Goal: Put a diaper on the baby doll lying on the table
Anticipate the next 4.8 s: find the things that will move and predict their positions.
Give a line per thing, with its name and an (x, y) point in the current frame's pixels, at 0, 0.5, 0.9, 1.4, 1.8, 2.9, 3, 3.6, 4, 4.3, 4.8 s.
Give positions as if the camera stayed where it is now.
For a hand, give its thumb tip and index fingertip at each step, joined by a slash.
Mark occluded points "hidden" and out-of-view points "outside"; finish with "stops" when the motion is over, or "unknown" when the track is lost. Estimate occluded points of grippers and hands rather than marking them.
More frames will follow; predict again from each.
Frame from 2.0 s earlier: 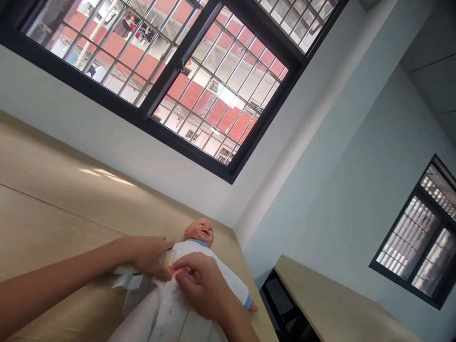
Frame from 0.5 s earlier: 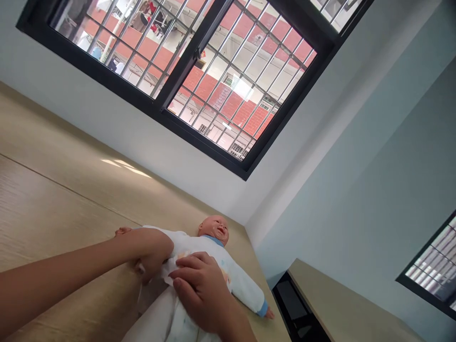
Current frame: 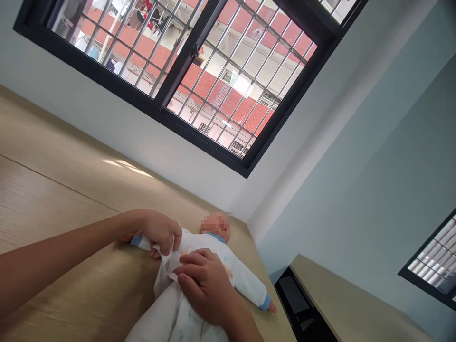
white patterned diaper: (185, 314) (186, 322) (188, 321) (181, 326) (186, 328) (205, 311) stops
left hand: (163, 253)/(174, 253) (186, 253)/(192, 247) (171, 251)/(178, 249) (160, 256)/(166, 249) (197, 264)/(200, 258) (212, 262)/(211, 255) (208, 270)/(210, 256) (205, 272)/(207, 273) (212, 268)/(218, 275) (210, 274)/(219, 272) (210, 273)/(220, 270)
right hand: (179, 275)/(165, 277) (179, 278)/(170, 280) (178, 285)/(167, 281) (164, 289)/(168, 293) (163, 294)/(172, 300) (211, 260)/(211, 257) (212, 261)/(214, 256) (212, 269)/(218, 268) (220, 256)/(223, 264) (224, 256)/(225, 266) (229, 252)/(229, 266)

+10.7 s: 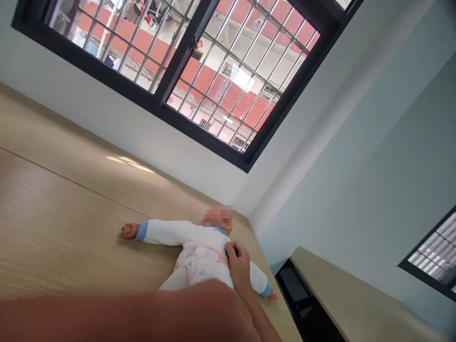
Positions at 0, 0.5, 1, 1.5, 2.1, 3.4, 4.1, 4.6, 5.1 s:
white patterned diaper: (208, 266) (207, 295) (207, 297) (208, 298) (208, 294) (206, 297) (207, 296) stops
right hand: (228, 242)/(230, 256) (228, 255)/(231, 267) (229, 263)/(231, 273) (236, 311)/(233, 293) (235, 288)/(235, 301) (232, 282)/(240, 303) stops

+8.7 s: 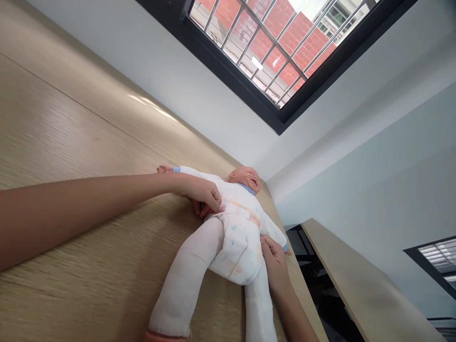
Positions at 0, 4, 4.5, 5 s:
white patterned diaper: (240, 243) (240, 243) (245, 255) (232, 243)
right hand: (259, 235)/(266, 254) (268, 228)/(266, 241) (264, 232)/(266, 242) (262, 234)/(265, 242)

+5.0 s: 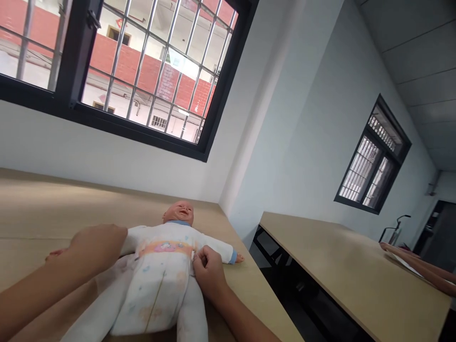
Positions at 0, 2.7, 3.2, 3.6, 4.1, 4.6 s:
baby doll in white onesie: (166, 250) (161, 263) (161, 259) stops
left hand: (120, 247)/(119, 247) (163, 287)/(158, 268) (157, 283)/(151, 254) (156, 281)/(152, 252) (154, 280)/(150, 252) (152, 284)/(151, 252)

